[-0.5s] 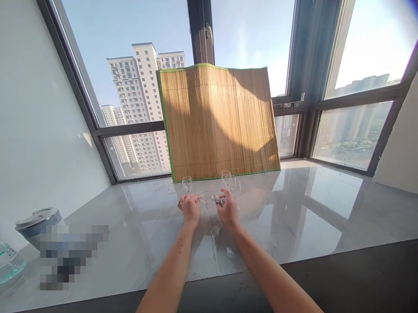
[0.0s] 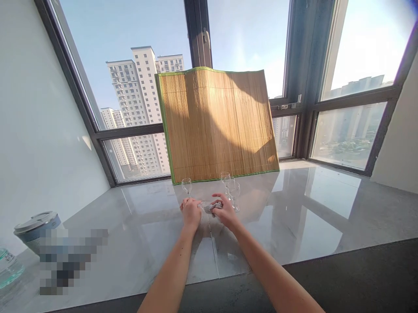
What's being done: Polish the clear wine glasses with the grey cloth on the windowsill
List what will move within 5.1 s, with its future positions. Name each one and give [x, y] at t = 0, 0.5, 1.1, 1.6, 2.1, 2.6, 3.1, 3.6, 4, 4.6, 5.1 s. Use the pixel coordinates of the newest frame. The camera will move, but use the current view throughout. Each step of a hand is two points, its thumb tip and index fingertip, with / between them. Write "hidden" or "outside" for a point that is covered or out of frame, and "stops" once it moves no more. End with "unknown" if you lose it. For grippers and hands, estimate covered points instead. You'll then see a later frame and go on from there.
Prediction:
grey cloth: [216, 205] [216, 207] [216, 206] [204, 215] [208, 208] [211, 209] [211, 209] [207, 202] [216, 198] [214, 205] [214, 203]
clear wine glass: [187, 188] [187, 188] [187, 188] [187, 188] [187, 188] [187, 188] [187, 192] [205, 199] [205, 199] [206, 204] [205, 205]
clear wine glass: [208, 206] [209, 208] [202, 197] [203, 199] [215, 186] stops
left hand: [199, 205]/[203, 204] [213, 206]/[211, 203] [205, 205]/[201, 208] [188, 205]/[189, 198] [192, 208]/[195, 203] [194, 207]/[196, 202] [192, 199]/[183, 194] [201, 204]/[203, 203] [194, 203]/[201, 199] [193, 204]/[200, 202] [193, 205]/[200, 203]
right hand: [214, 210]/[212, 197] [220, 207]/[220, 195] [219, 207]/[217, 198] [211, 223]/[200, 212] [214, 208]/[211, 203] [214, 211]/[212, 199] [217, 216]/[214, 197] [212, 208]/[212, 190] [222, 205]/[220, 188] [219, 207]/[218, 193] [216, 205]/[218, 191]

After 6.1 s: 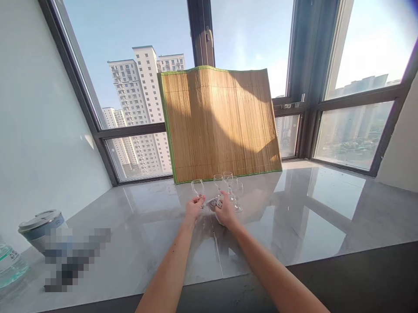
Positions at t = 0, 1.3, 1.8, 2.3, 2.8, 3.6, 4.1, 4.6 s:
grey cloth: [214, 204] [252, 195] [251, 194] [250, 197] [249, 197] [236, 205] [241, 199] [242, 198]
clear wine glass: [198, 190] [214, 195] [215, 198] [217, 196] [202, 190] [191, 187] stops
clear wine glass: [237, 191] [237, 191] [237, 191] [237, 191] [237, 191] [237, 191] [215, 196] [189, 196]
left hand: [205, 196]/[205, 199] [215, 210]/[215, 212] [224, 216]/[225, 206] [227, 215]/[225, 205] [210, 205]/[206, 204] [231, 219]/[233, 210] [224, 216]/[221, 207] [205, 208]/[194, 205]
right hand: [217, 207]/[220, 192] [248, 196]/[270, 166] [255, 193]/[266, 180] [254, 194]/[261, 181] [254, 195]/[261, 182] [239, 203]/[237, 191] [243, 200]/[241, 189] [245, 200]/[243, 190]

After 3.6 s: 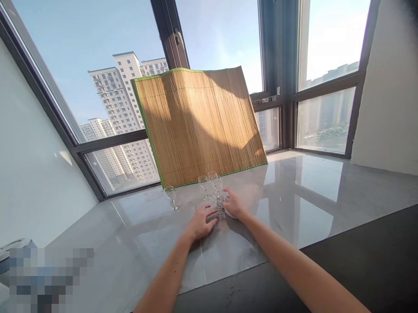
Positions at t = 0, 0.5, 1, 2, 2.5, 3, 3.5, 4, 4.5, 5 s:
grey cloth: [223, 205] [227, 199] [228, 198] [221, 201] [214, 207] [224, 198] stops
clear wine glass: [219, 194] [200, 199] [174, 202] [174, 202] [173, 204] [173, 205] [168, 206] [165, 205] [163, 210] [163, 210]
left hand: [216, 221]/[218, 212] [210, 219]/[208, 209] [191, 213]/[181, 211] [187, 215]/[182, 215] [208, 222]/[207, 210] [198, 222]/[188, 218] [190, 221]/[182, 226] [183, 218]/[177, 223] [181, 219]/[175, 229] [200, 214]/[200, 220]
right hand: [224, 203]/[222, 191] [229, 199]/[226, 189] [231, 199]/[228, 189] [223, 202]/[219, 189] [218, 206]/[212, 195] [230, 199]/[225, 188] [230, 199]/[225, 189] [231, 199]/[225, 189] [230, 199]/[225, 190] [224, 195]/[229, 183]

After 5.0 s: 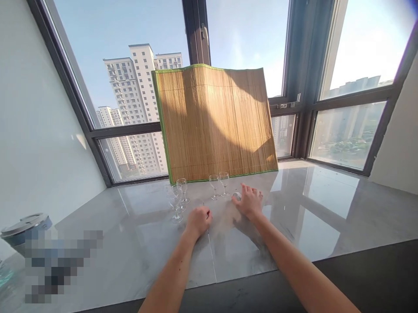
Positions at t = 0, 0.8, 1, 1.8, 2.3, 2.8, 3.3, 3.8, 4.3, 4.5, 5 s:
grey cloth: [238, 197] [241, 202] [241, 203] [241, 203] [241, 203] [241, 203] [241, 203] [231, 199] [228, 206] [225, 207] [224, 207]
clear wine glass: [214, 186] [204, 185] [195, 186] [190, 186] stops
clear wine glass: [224, 183] [224, 183] [224, 183] [220, 184] [207, 186] [188, 197] [190, 195] [190, 195] [190, 195] [189, 194] [195, 198]
left hand: [210, 211]/[209, 217] [209, 212]/[210, 218] [209, 211]/[210, 217] [209, 212]/[210, 217] [210, 212]/[210, 219] [208, 214]/[209, 219] [203, 207]/[205, 211] [177, 207]/[161, 204] [179, 209]/[177, 205] [187, 204]/[186, 199] [201, 203]/[199, 197]
right hand: [235, 195]/[241, 184] [201, 180]/[202, 171] [192, 183]/[195, 173] [206, 172]/[208, 165] [204, 182]/[206, 171] [186, 189]/[191, 176] [209, 186]/[213, 175] [229, 205]/[235, 192] [231, 208]/[235, 193] [223, 208]/[232, 197] [227, 210]/[228, 192]

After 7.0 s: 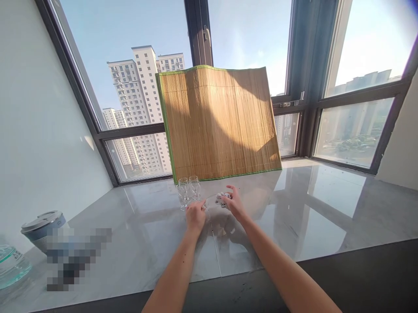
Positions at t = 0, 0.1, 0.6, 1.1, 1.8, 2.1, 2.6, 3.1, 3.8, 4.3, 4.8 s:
grey cloth: [223, 200] [220, 200] [223, 196] [217, 204] [230, 192] [216, 203] [218, 205] [214, 208] [215, 217] [213, 219] [225, 202]
clear wine glass: [212, 201] [211, 202] [210, 201] [209, 205] [199, 192] [204, 193] [194, 193] [208, 196] [205, 202] [208, 198] [233, 184]
left hand: [202, 209]/[206, 200] [200, 209]/[205, 201] [201, 208]/[205, 200] [197, 209]/[204, 203] [204, 202]/[206, 200] [210, 200]/[211, 202] [205, 198]/[206, 201] [210, 207]/[212, 207] [196, 207]/[199, 202] [201, 211]/[203, 203] [202, 209]/[203, 206]
right hand: [222, 197]/[226, 188] [221, 202]/[222, 190] [223, 197]/[231, 184] [220, 213]/[216, 194] [228, 196]/[232, 186] [217, 207]/[217, 194] [222, 204]/[219, 194] [218, 211]/[216, 195] [226, 218]/[215, 213] [220, 221]/[208, 211] [232, 204]/[230, 199]

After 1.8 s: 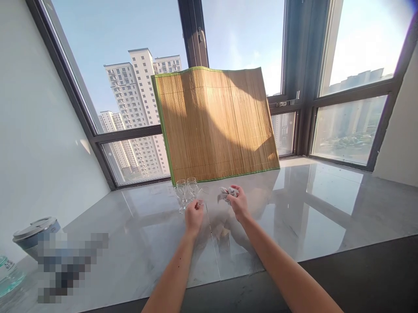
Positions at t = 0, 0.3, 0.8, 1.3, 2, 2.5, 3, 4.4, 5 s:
grey cloth: [228, 193] [213, 205] [215, 207] [212, 210] [214, 219] [212, 221] [223, 203] [215, 203] [218, 204]
clear wine glass: [197, 194] [202, 194] [192, 196] [206, 198] [203, 204] [206, 200] [231, 184] stops
clear wine glass: [182, 199] [182, 199] [182, 199] [182, 199] [182, 199] [182, 199] [187, 198] [207, 205] [211, 206]
left hand: [202, 204]/[204, 202] [208, 202]/[209, 204] [203, 200]/[204, 203] [208, 209]/[211, 209] [194, 210]/[197, 204] [200, 213]/[202, 205] [201, 211]/[202, 208] [203, 208]/[207, 206] [200, 211]/[207, 208]
right hand: [226, 197]/[230, 187] [215, 209]/[215, 195] [220, 206]/[217, 195] [216, 213]/[214, 196] [224, 219]/[213, 215] [219, 223]/[206, 213] [231, 205]/[229, 200] [218, 207]/[213, 194] [219, 208]/[218, 195]

